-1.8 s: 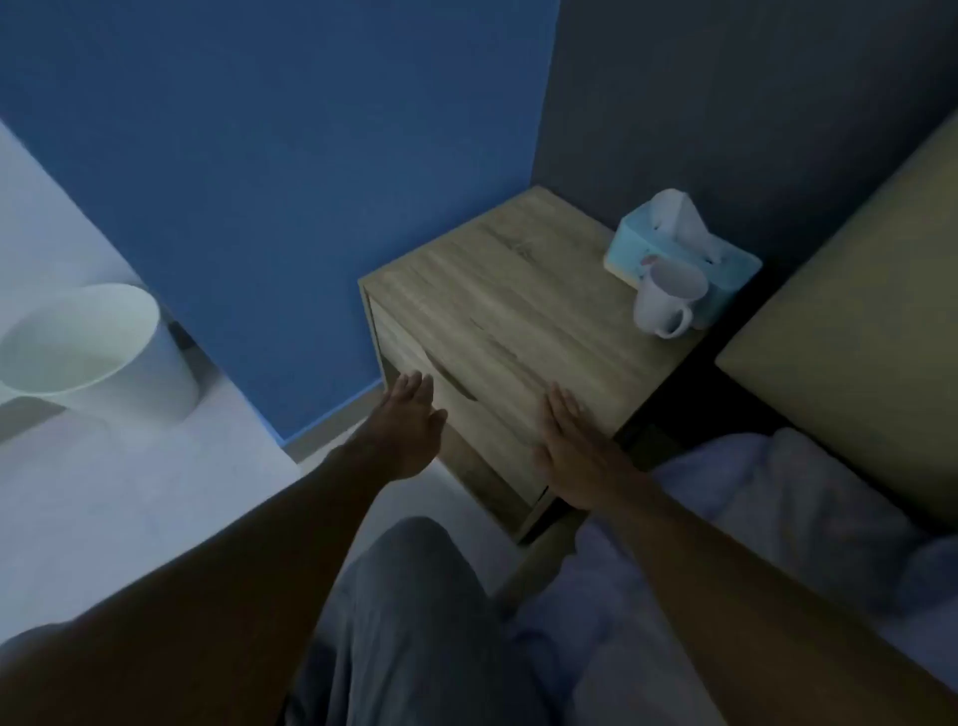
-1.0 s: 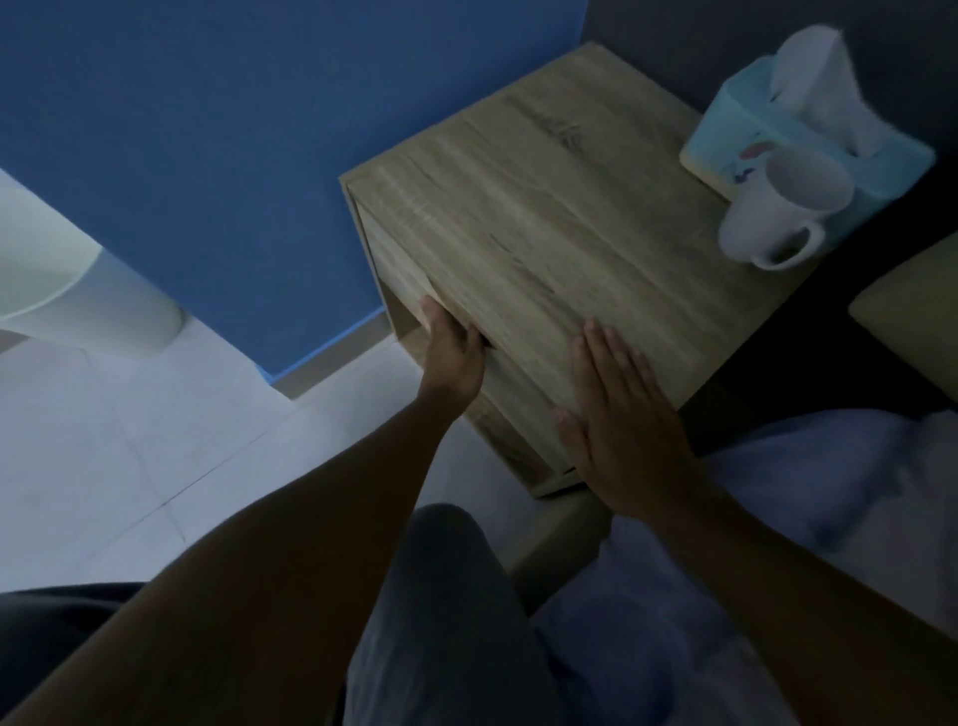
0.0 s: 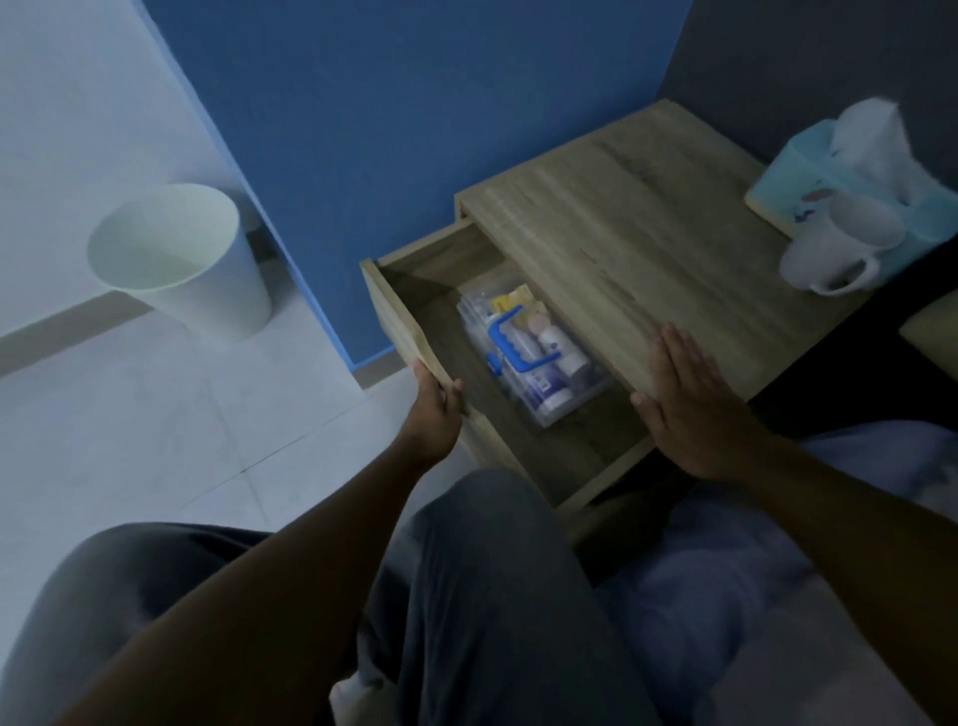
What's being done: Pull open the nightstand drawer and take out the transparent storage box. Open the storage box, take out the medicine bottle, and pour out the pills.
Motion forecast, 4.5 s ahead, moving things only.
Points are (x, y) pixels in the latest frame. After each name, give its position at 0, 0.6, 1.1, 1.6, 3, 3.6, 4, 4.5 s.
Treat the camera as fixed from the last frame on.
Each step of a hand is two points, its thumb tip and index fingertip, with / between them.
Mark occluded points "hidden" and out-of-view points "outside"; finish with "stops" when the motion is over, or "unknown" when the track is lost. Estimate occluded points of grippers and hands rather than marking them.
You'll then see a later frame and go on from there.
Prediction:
wooden nightstand drawer: (486, 382) (471, 379) (508, 387) stops
transparent storage box with blue handle: (530, 349) (530, 349) (525, 356) (529, 366) (559, 188) (558, 197) (545, 190) (550, 185)
left hand: (463, 377)/(426, 350) (449, 373)/(383, 318) (478, 349)/(471, 306) (471, 306)/(464, 302) (480, 84)/(479, 101) (489, 125)/(483, 131) (505, 184)/(513, 191) (505, 185)/(512, 190)
right hand: (638, 398)/(661, 347) (577, 406)/(592, 352) (522, 423)/(569, 354) (575, 367)/(575, 364) (634, 150)/(645, 164) (642, 166)/(641, 163) (593, 184)/(614, 150) (583, 195)/(614, 155)

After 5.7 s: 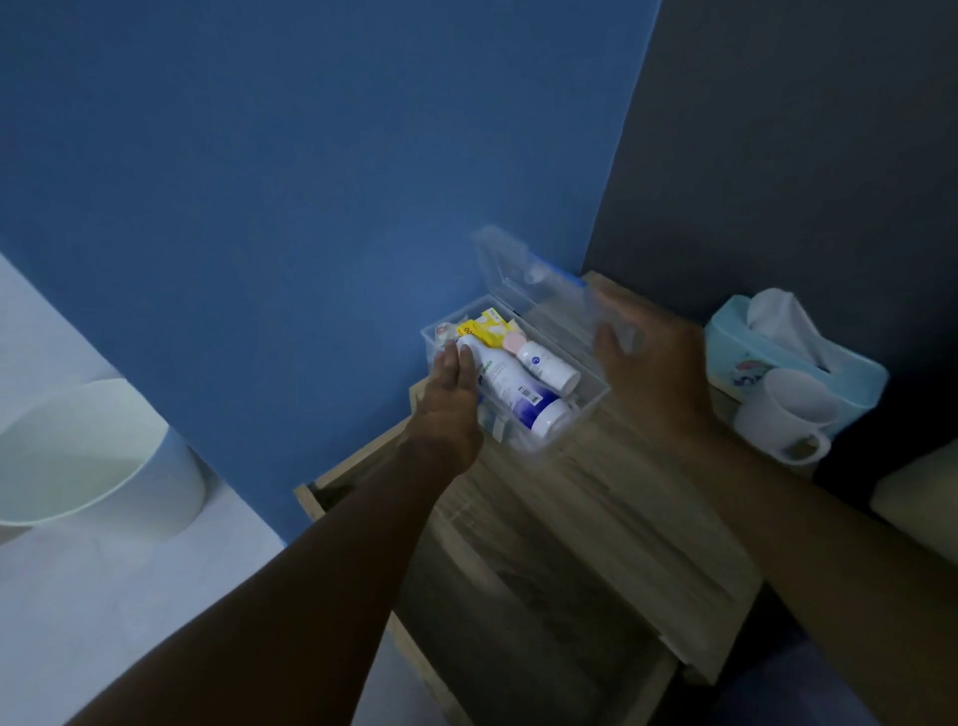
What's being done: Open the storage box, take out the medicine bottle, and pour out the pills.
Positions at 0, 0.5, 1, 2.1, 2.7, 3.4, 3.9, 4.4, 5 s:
small clear pill bottle: hidden hidden hidden (580, 360) (694, 432) (708, 464) (691, 460) (665, 464) (648, 464)
pink bottle cap: (513, 341) (513, 341) (513, 341) (585, 350) (711, 422) (743, 465) (746, 431) (764, 466) (730, 513)
left hand: (464, 418)/(461, 342) (471, 416)/(470, 353) (467, 416)/(469, 347) (532, 395)/(528, 354) (675, 407)/(725, 444) (684, 447)/(727, 460) (667, 452)/(711, 465) (687, 476)/(670, 450) (664, 468)/(653, 448)
right hand: (607, 321)/(595, 294) (648, 338)/(665, 297) (534, 334)/(535, 318) (586, 364)/(580, 343) (724, 420)/(704, 412) (716, 510)/(697, 392) (741, 434)/(709, 388) (751, 485)/(762, 448) (717, 527)/(731, 500)

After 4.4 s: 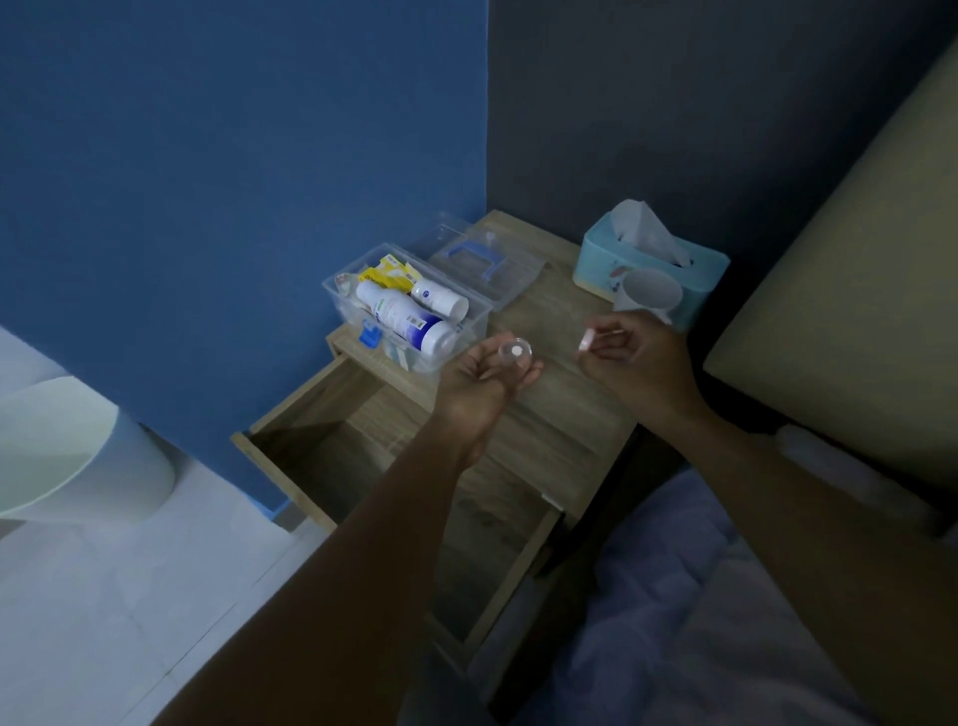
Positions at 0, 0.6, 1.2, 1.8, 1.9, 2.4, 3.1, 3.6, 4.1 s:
small clear pill bottle: (515, 353) (525, 363) (553, 371) stops
pink bottle cap: (587, 340) (596, 393) stops
white mug: (647, 296) (647, 296) (647, 296) (647, 296) (647, 296) (639, 299) (638, 303) (597, 311) (589, 325)
left hand: (526, 357)/(519, 341) (533, 362)/(529, 350) (560, 377)/(545, 347) (523, 397)/(509, 360) stops
right hand: (580, 358)/(587, 326) (585, 404)/(597, 382) (584, 396)/(620, 360) (580, 390)/(616, 362) (587, 389)/(614, 364) (614, 312)/(649, 272) (609, 296)/(668, 266) (569, 317)/(615, 274) (563, 329)/(608, 290)

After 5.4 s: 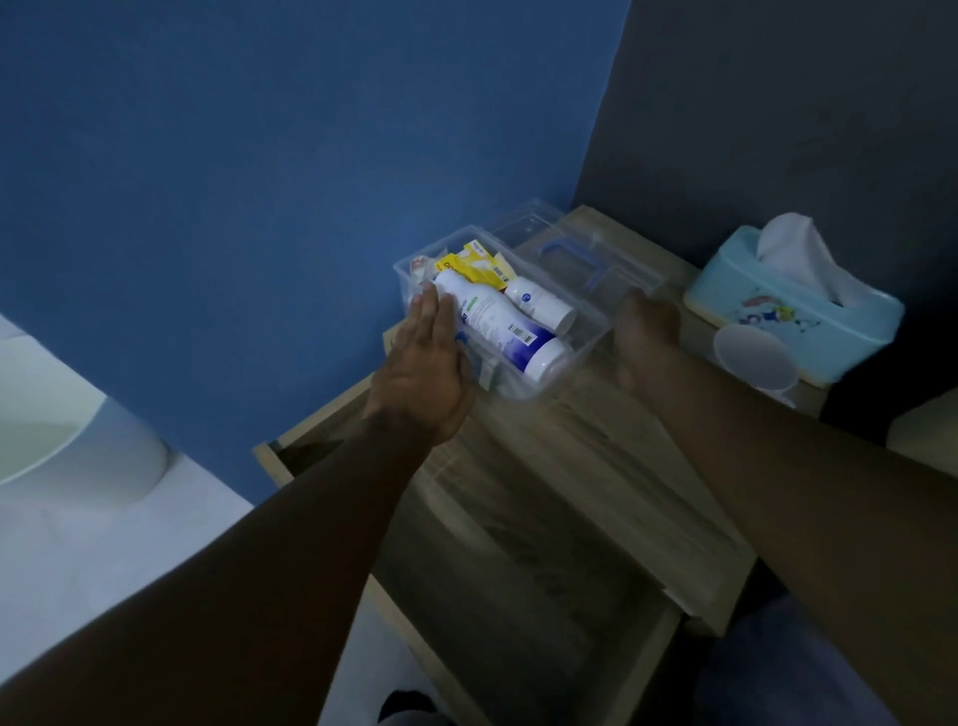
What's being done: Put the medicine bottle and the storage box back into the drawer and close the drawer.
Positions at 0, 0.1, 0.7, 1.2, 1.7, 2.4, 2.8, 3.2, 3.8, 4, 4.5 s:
transparent storage box with blue handle: (504, 310) (506, 310) (506, 305) (498, 302) (500, 302) (502, 299) (505, 297) (505, 301) (506, 360) (504, 420) (468, 541)
left hand: (461, 349)/(441, 294) (459, 346)/(440, 291) (448, 368)/(437, 294) (456, 356)/(428, 311) (454, 340)/(431, 324) (484, 368)/(454, 318) (446, 324)/(420, 291) (442, 235)/(424, 257) (421, 317)/(415, 324) (415, 346)/(406, 374) (390, 482)/(380, 493)
right hand: (640, 310)/(647, 317) (643, 288)/(662, 302) (618, 281)/(637, 247) (534, 369)/(540, 332) (532, 373)/(534, 331) (533, 371)/(534, 327) (543, 353)/(540, 321) (582, 301)/(595, 299) (615, 359)/(631, 343) (632, 427)/(653, 396) (571, 569)/(581, 542)

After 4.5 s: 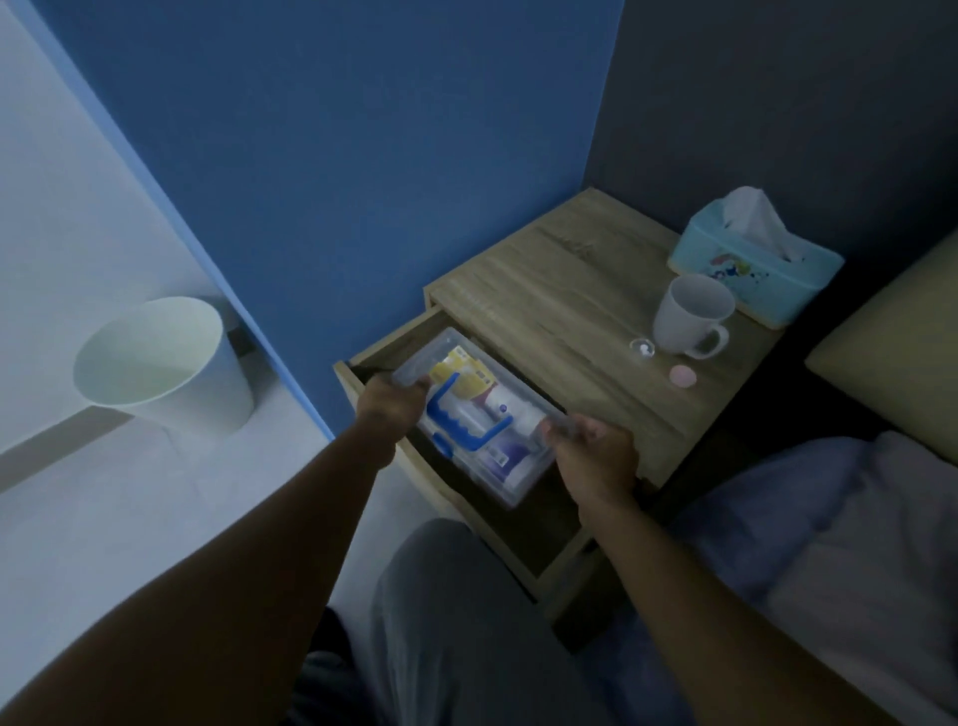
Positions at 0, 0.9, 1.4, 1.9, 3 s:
wooden nightstand drawer: (479, 442) (479, 442) (479, 442) (479, 442) (507, 416)
transparent storage box with blue handle: (479, 415) (493, 434) stops
left hand: (427, 376)/(421, 385) (449, 412)/(436, 397) (461, 441)/(443, 385) (403, 446)/(389, 430) (499, 402)/(463, 386)
right hand: (545, 426)/(556, 416) (549, 443)/(575, 425) (526, 459)/(551, 424) (608, 435)/(611, 407) (623, 451)/(626, 416)

